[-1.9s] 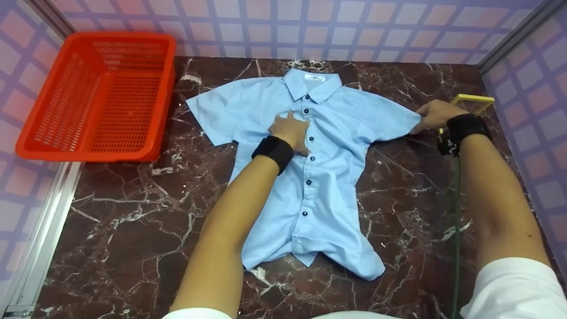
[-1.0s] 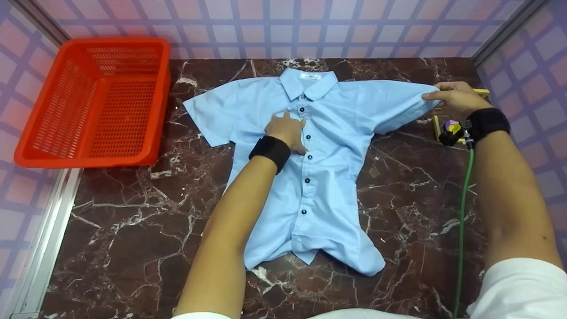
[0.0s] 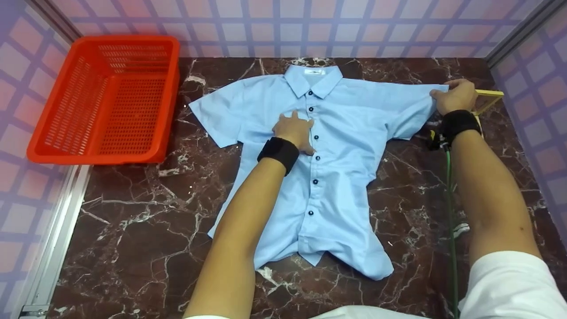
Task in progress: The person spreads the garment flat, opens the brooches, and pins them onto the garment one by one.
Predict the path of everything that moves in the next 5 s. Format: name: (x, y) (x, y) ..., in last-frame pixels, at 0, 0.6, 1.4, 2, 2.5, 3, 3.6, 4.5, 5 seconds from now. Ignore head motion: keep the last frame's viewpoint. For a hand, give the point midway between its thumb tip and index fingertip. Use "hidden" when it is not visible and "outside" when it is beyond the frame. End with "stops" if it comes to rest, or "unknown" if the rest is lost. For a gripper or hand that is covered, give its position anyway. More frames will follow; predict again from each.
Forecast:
left hand: (311, 132) (311, 130) (311, 130) (376, 248) (390, 265) (412, 262) (386, 223) (251, 234) (247, 250)
right hand: (434, 83) (405, 91) (377, 122) (366, 127) stops

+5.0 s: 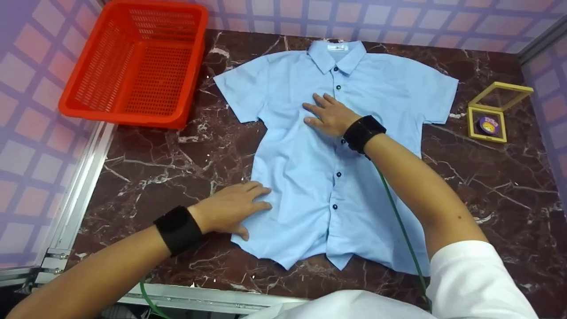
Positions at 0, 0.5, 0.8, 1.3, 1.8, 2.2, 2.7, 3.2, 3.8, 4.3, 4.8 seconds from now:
round purple and yellow brooch: (488, 126) (488, 126) (488, 126) (488, 126) (488, 126) (487, 125) (485, 123) (484, 124) (493, 122) (479, 112) (461, 110)
left hand: (257, 219) (256, 230) (256, 232) (287, 244) (289, 182) (286, 150) (293, 106) (302, 103) (298, 107) stops
right hand: (302, 108) (299, 105) (299, 105) (322, 105) (403, 102) (457, 106) (480, 115) (481, 119) (489, 115) (473, 105) (453, 105)

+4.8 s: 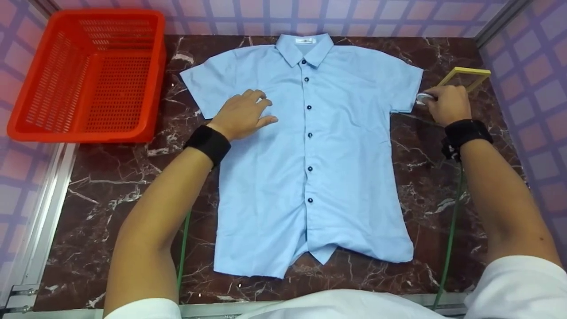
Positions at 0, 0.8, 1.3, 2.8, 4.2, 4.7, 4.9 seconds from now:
round purple and yellow brooch: (426, 97) (411, 100) (407, 102) (398, 94) (377, 84) (370, 85) (370, 84)
left hand: (271, 109) (268, 109) (266, 109) (292, 91) (341, 80) stops
right hand: (419, 92) (404, 97) (401, 98) (393, 92) (373, 82) (367, 84) (367, 83)

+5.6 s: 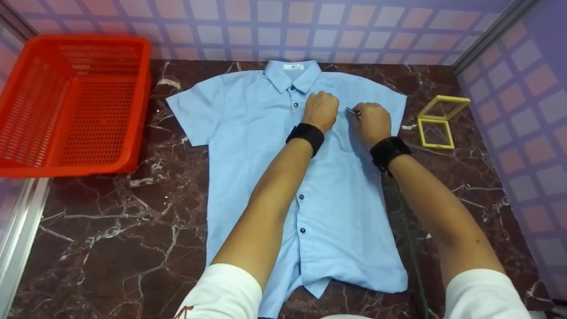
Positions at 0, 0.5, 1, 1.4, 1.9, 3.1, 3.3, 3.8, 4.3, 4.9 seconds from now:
round purple and yellow brooch: (353, 112) (348, 109) (344, 109) stops

